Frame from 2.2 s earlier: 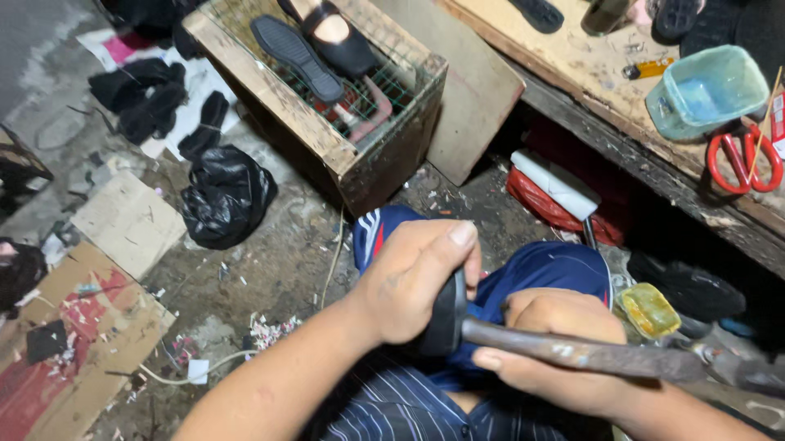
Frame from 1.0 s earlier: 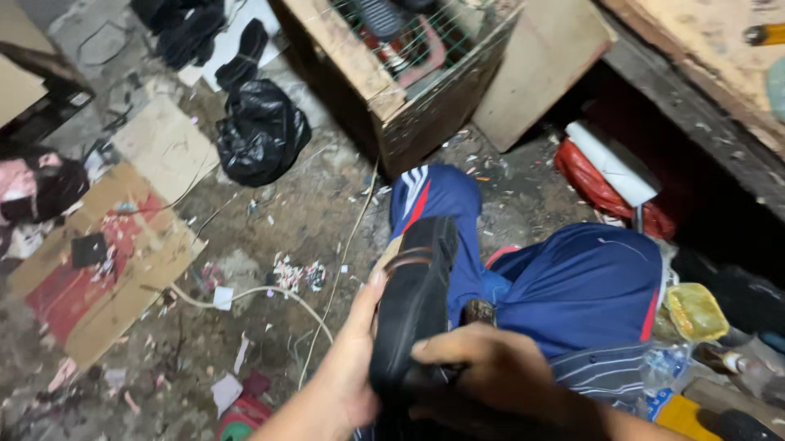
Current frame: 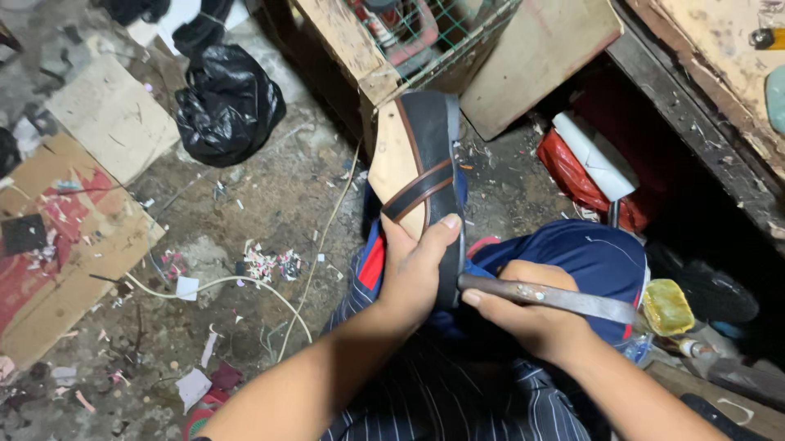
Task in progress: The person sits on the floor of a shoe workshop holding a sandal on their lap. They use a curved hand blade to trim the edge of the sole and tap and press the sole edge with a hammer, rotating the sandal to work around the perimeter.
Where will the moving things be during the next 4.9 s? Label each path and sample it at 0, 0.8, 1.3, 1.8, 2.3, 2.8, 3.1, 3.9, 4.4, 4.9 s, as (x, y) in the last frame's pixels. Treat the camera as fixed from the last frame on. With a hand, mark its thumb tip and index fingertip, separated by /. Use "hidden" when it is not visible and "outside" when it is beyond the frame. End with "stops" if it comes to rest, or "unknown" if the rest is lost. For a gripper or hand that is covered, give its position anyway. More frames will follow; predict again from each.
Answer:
black sandal with brown-edged strap on a wooden last: (421, 190) (503, 256) (502, 253) (493, 247) (452, 255) (476, 245) (477, 236) (486, 212) (489, 239) (426, 275)
cobbler's hammer with long curved metal head and wooden handle: (540, 295) (680, 324) (622, 234) (587, 189) (565, 231) (580, 215) (581, 224) (637, 215) (631, 291) (586, 306)
left hand: (449, 215)/(422, 182) (480, 193)/(475, 167) (483, 196)/(478, 162) (484, 197)/(480, 165) (457, 159)/(461, 183) (485, 150)/(475, 183) (492, 151)/(476, 181) (506, 263)/(496, 189) (510, 277)/(506, 201) (372, 249)/(366, 222)
right hand: (476, 309)/(512, 315) (628, 320)/(630, 310) (558, 268)/(571, 265) (521, 223)/(530, 218) (514, 240)/(519, 244) (504, 230)/(542, 234) (511, 219)/(533, 230) (575, 226)/(582, 238) (544, 285)/(577, 299) (509, 330)/(541, 331)

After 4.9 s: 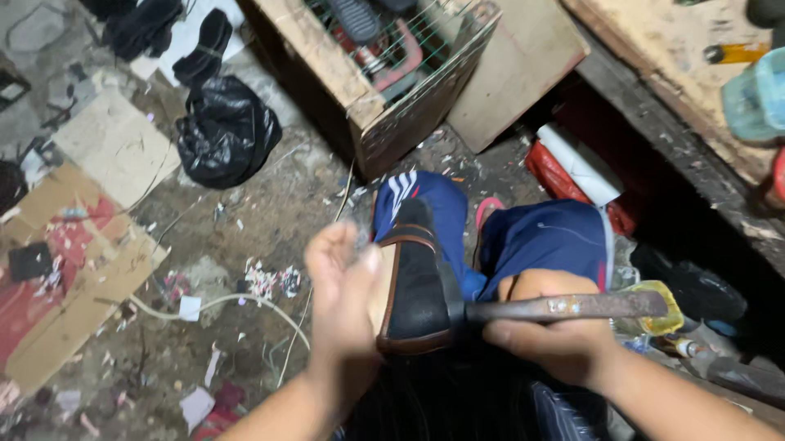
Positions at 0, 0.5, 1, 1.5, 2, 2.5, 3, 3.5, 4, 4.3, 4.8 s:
black sandal with brown-edged strap on a wooden last: (415, 284) (447, 225) (455, 199) (445, 200) (446, 194) (468, 267) (468, 210) (496, 233) (502, 226) (499, 222) (504, 227)
cobbler's hammer with long curved metal head and wooden handle: (564, 307) (562, 327) (555, 299) (549, 256) (546, 224) (595, 284) (557, 249) (680, 299) (455, 210) (743, 341) (744, 338)
left hand: (364, 262)/(357, 238) (451, 254)/(418, 210) (460, 241)/(421, 199) (455, 236)/(418, 197) (458, 247)/(408, 206) (444, 235)/(460, 225) (432, 214)/(411, 179) (446, 222)/(430, 201) (449, 223)/(430, 202) (449, 223)/(423, 202) (438, 206)/(443, 193)
right hand: (495, 333)/(524, 333) (495, 330)/(526, 341) (491, 297)/(509, 303) (485, 272)/(517, 282) (488, 250)/(506, 260) (521, 289)/(552, 297) (537, 291)/(539, 266) (506, 290)/(524, 283) (474, 269)/(502, 254) (515, 303)/(523, 269) (516, 296)/(534, 304)

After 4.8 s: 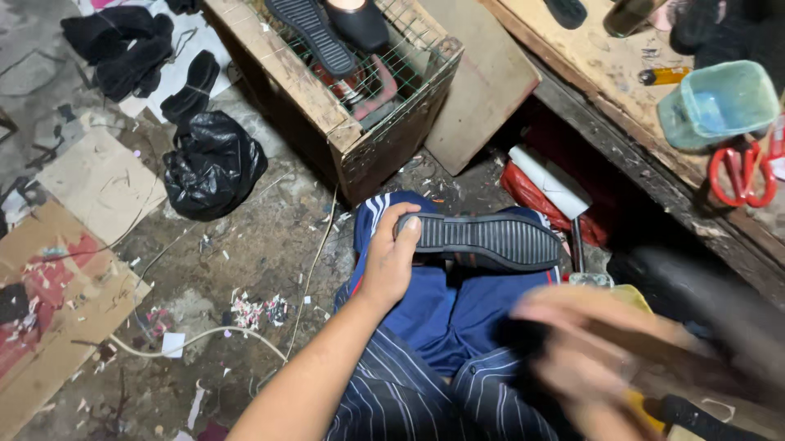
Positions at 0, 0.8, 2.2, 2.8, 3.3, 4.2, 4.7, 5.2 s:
black sandal with brown-edged strap on a wooden last: (478, 240) (486, 241) (399, 297) (399, 296) (394, 288) (394, 285) (363, 236) (370, 229)
cobbler's hammer with long curved metal head and wooden handle: (705, 331) hidden (489, 318) (471, 305) (459, 303) (450, 274) (501, 321) (470, 289)
left hand: (416, 223)/(420, 212) (420, 222)/(425, 212) (404, 225)/(408, 233) (407, 230)/(410, 235) (402, 212)/(406, 231) (404, 200)/(412, 229) (330, 172)/(329, 158) (356, 161)/(345, 149)
right hand: (496, 308)/(515, 315) (536, 328)/(537, 315) (458, 314)/(461, 293) (445, 302)/(444, 286) (437, 297)/(436, 277) (428, 274)/(428, 251) (471, 317)/(470, 299) (442, 277)/(450, 261)

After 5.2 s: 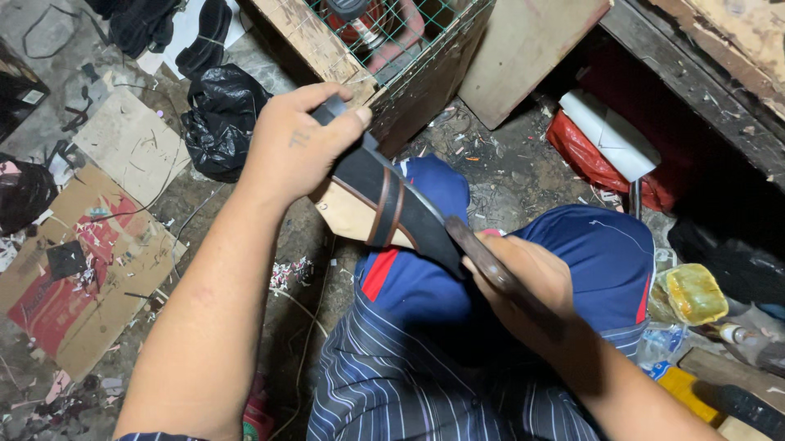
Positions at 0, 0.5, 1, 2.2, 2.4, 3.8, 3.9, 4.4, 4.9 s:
black sandal with brown-edged strap on a wooden last: (383, 202) (394, 198) (394, 197) (390, 205) (391, 201) (401, 213) (402, 216) (374, 207) (374, 203)
cobbler's hammer with long curved metal head and wooden handle: (498, 276) (486, 254) (487, 260) (504, 254) (487, 227) (510, 228) (477, 207) (532, 279) (495, 282)
left hand: (363, 121)/(352, 105) (401, 127)/(379, 97) (401, 129)/(382, 99) (375, 129)/(360, 106) (382, 137)/(361, 107) (389, 147)/(367, 121) (392, 148)/(369, 121) (334, 133)/(333, 134) (338, 124)/(340, 127)
right hand: (466, 260)/(475, 241) (467, 256)/(470, 229) (459, 252)/(458, 223) (473, 256)/(481, 232) (448, 227)/(456, 209) (470, 234)/(478, 210) (442, 215)/(454, 191) (491, 275)/(502, 270) (464, 273)/(494, 277)

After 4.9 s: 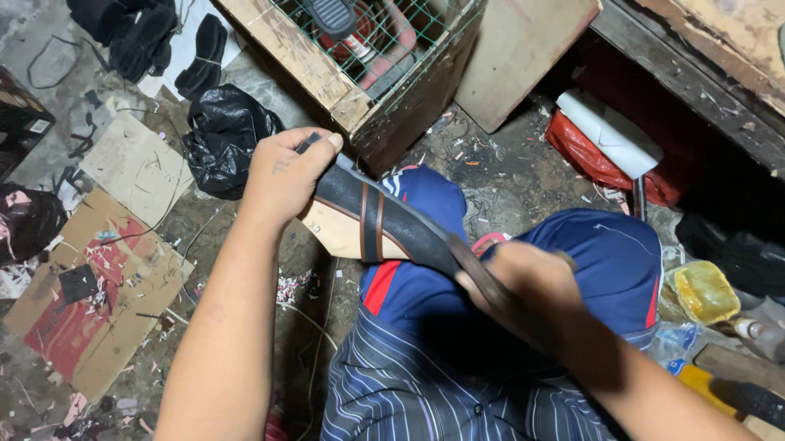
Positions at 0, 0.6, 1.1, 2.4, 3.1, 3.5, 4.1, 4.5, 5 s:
black sandal with brown-edged strap on a wooden last: (373, 218) (371, 214) (373, 219) (426, 274) (424, 277) (423, 293) (419, 295) (411, 316) (410, 335)
cobbler's hammer with long curved metal head and wooden handle: (497, 292) (494, 291) (524, 266) (488, 259) (522, 221) (545, 303) (599, 378) (523, 349) (495, 342)
left hand: (333, 142)/(335, 145) (335, 140)/(339, 143) (333, 143)/(337, 144) (434, 174)/(422, 202) (430, 174)/(423, 199) (427, 278)/(422, 220) (442, 325)/(462, 211) (448, 301)/(445, 225) (439, 314)/(440, 256)
right hand: (466, 284)/(496, 286) (465, 287)/(499, 291) (501, 289)/(509, 276) (450, 253)/(460, 252) (466, 245)/(493, 255) (488, 310)/(506, 319) (515, 345)/(547, 340) (473, 328)/(495, 318) (444, 351)/(480, 332)

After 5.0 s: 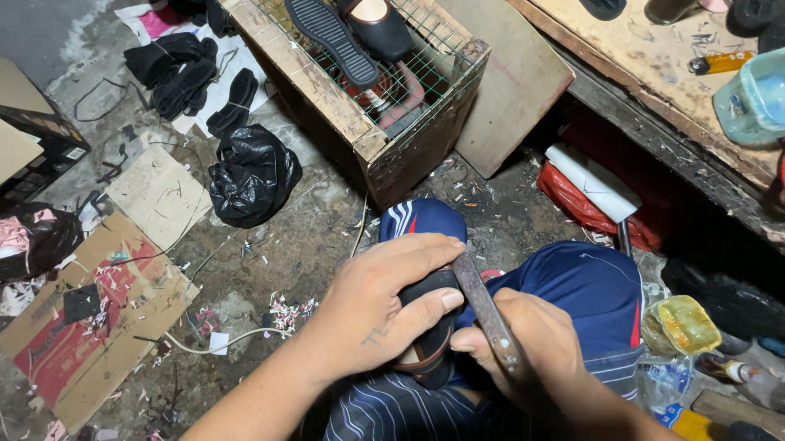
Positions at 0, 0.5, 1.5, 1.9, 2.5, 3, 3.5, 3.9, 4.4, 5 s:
black sandal with brown-edged strap on a wooden last: (427, 318) (423, 308) (414, 301) (425, 305) (413, 308) (405, 289) (414, 289) (407, 292) (452, 280) (446, 281)
cobbler's hammer with long curved metal head and wooden handle: (498, 333) (513, 302) (474, 281) (484, 233) (471, 263) (506, 286) (495, 295) (530, 253) (565, 302) (552, 362)
left hand: (452, 300)/(453, 254) (435, 321)/(427, 242) (421, 291)/(418, 231) (436, 313)/(422, 230) (418, 292)/(416, 234) (408, 236)/(426, 211) (421, 244)/(429, 217) (418, 265)/(418, 215) (473, 317)/(470, 239) (465, 314)/(468, 251)
right hand: (454, 342)/(485, 324) (465, 313)/(473, 270) (446, 281)/(443, 252) (446, 233)/(455, 237) (432, 252)/(448, 254) (463, 285)/(487, 284) (455, 285)/(486, 281) (483, 259)/(483, 240) (511, 294)/(507, 274) (508, 352)/(547, 348)

